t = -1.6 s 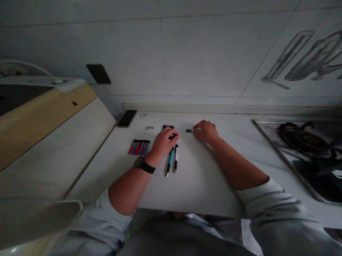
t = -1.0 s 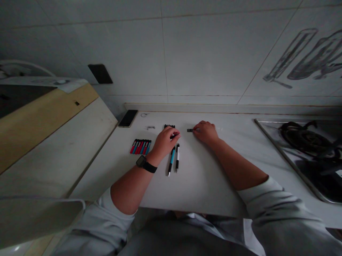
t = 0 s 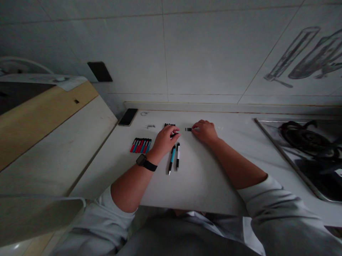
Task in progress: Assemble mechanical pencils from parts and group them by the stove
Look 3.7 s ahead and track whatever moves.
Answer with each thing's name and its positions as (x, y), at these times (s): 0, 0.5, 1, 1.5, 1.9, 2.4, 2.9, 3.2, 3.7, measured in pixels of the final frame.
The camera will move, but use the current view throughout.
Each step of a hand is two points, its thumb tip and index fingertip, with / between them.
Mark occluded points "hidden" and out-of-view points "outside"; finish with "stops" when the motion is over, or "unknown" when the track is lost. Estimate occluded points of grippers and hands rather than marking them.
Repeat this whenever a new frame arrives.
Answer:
black pen grip section: (174, 134) (174, 135) (181, 141) (188, 134) (187, 136) (187, 136) (187, 136) (187, 134) (193, 131)
silver cone pen tip: hidden hidden (176, 141) (182, 134) (182, 136) (181, 135) (181, 135) (182, 134) (175, 130)
left hand: (179, 134)/(179, 132) (179, 135)/(179, 132) (184, 142)/(187, 136) (183, 137)/(183, 132) (182, 135)/(181, 139) (181, 135)/(179, 140) (181, 135)/(180, 140) (182, 133)/(180, 140) (175, 130)/(174, 134)
right hand: (194, 130)/(193, 128) (188, 133)/(186, 127) (187, 141)/(187, 146) (193, 134)/(192, 141) (192, 135)/(191, 143) (191, 136)/(190, 143) (189, 139)/(189, 139) (190, 137)/(191, 135) (195, 134)/(195, 131)

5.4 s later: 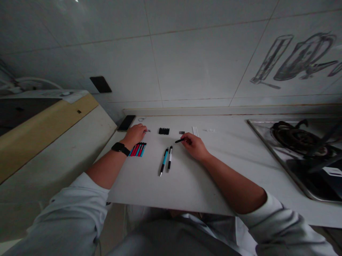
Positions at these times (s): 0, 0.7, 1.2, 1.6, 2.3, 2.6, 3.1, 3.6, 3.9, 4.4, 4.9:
white pen barrel with black clicker: (170, 154) (170, 154) (170, 154) (170, 154) (170, 154) (170, 154) (170, 154) (177, 156) (180, 148) (180, 145) (175, 139)
black pen grip section: (180, 141) (179, 140) (178, 143) (171, 132) (169, 131) (169, 132) (169, 132) hidden hidden hidden hidden
black pen grip section: (169, 165) (169, 165) (169, 165) (169, 165) (169, 165) (169, 165) (169, 165) (176, 166) (184, 164) (185, 153) (187, 142)
silver cone pen tip: (168, 171) (168, 171) (168, 171) (168, 171) (168, 171) (168, 171) (168, 171) (175, 170) (185, 167) hidden hidden
left hand: (144, 134)/(147, 133) (151, 134)/(155, 130) (175, 147)/(183, 139) (171, 136)/(172, 129) (170, 135)/(171, 129) (170, 134)/(172, 127) (166, 135)/(170, 131) (168, 138)/(172, 133) (170, 139)/(174, 136) (173, 146)/(178, 142) (172, 140)/(174, 138)
right hand: (183, 142)/(181, 140) (181, 142)/(182, 140) (180, 143)/(182, 143) (185, 136)/(185, 135) (184, 138)/(183, 137) (184, 140)/(181, 139) (175, 159)/(168, 155) (173, 160)/(177, 157) (180, 154)/(183, 150) (184, 148)/(184, 147) (182, 142)/(181, 139)

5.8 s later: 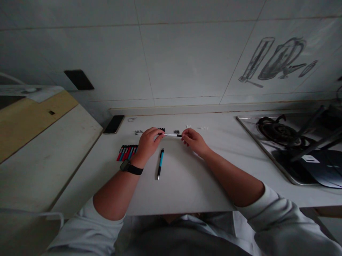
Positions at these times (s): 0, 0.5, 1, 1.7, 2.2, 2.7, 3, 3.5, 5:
white pen barrel with black clicker: (170, 135) (169, 135) (170, 136) (170, 136) (165, 138) (161, 139) (151, 134) (143, 151) (139, 152)
black pen grip section: (180, 135) (181, 137) (182, 138) (184, 138) (189, 139) (188, 139) (188, 139) (187, 139) (174, 141)
left hand: (164, 135)/(165, 135) (164, 135)/(165, 135) (165, 136)/(166, 135) (164, 135)/(165, 134) (162, 137)/(164, 136) (159, 136)/(161, 132) (150, 131)/(149, 128) (146, 144)/(147, 143) (176, 145)/(175, 139)

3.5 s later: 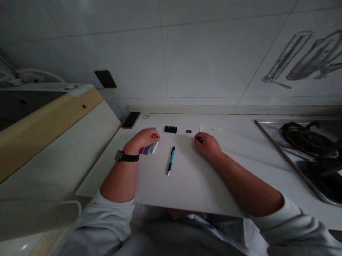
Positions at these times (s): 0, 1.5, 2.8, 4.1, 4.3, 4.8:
black pen grip section: (199, 139) (186, 140) (179, 143) (179, 142) (180, 141) (176, 138)
thin white pen refill: (186, 137) (195, 135) (206, 131) stops
small metal spring: hidden hidden (184, 141) (185, 140) (187, 139) (196, 128)
left hand: (158, 140)/(159, 140) (187, 143)/(187, 138) (182, 142)/(183, 143) (182, 142)/(183, 142) (183, 141)/(184, 141) (180, 137)/(181, 136)
right hand: (197, 141)/(195, 140) (190, 139)/(192, 139) (208, 132)/(207, 130) (201, 135)/(198, 134) (190, 140)/(189, 139) (197, 128)/(197, 129)

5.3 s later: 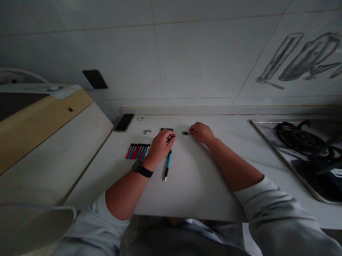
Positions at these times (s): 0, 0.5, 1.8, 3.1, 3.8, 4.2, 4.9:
black pen grip section: (169, 139) (169, 139) (165, 136) (168, 139) (169, 139) (169, 141) (184, 139)
right hand: (192, 131)/(190, 132) (192, 131)/(190, 132) (181, 141)/(178, 140) (222, 132)/(222, 131) (220, 132)/(220, 130) (226, 126)/(226, 121) (188, 138)/(188, 146)

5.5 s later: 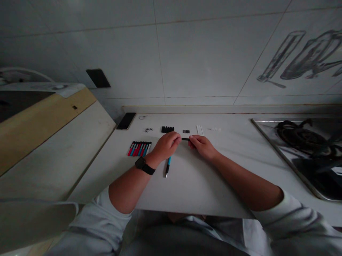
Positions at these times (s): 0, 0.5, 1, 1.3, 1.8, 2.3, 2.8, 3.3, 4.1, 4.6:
black pen grip section: (185, 139) (185, 138) (184, 138) (185, 138) (188, 137) (187, 138) (187, 139) (186, 141) (177, 129) (174, 130)
silver cone pen tip: (180, 139) (179, 138) (179, 137) (180, 137) (178, 133) (150, 127) (150, 129) hidden hidden hidden
left hand: (180, 139)/(180, 142) (179, 137)/(179, 141) (179, 137)/(179, 140) (179, 138)/(180, 139) (177, 135)/(178, 137) (147, 129)/(150, 129) (148, 131)/(151, 132) (161, 135)/(164, 131) (175, 134)/(180, 127) (173, 135)/(176, 128)
right hand: (189, 136)/(189, 146) (188, 138)/(188, 143) (187, 140)/(188, 140) (187, 140)/(188, 140) (189, 139)/(191, 137) (190, 140)/(190, 138) (189, 141)/(189, 138) (189, 141)/(188, 139) (189, 140)/(189, 133) (190, 140)/(188, 135)

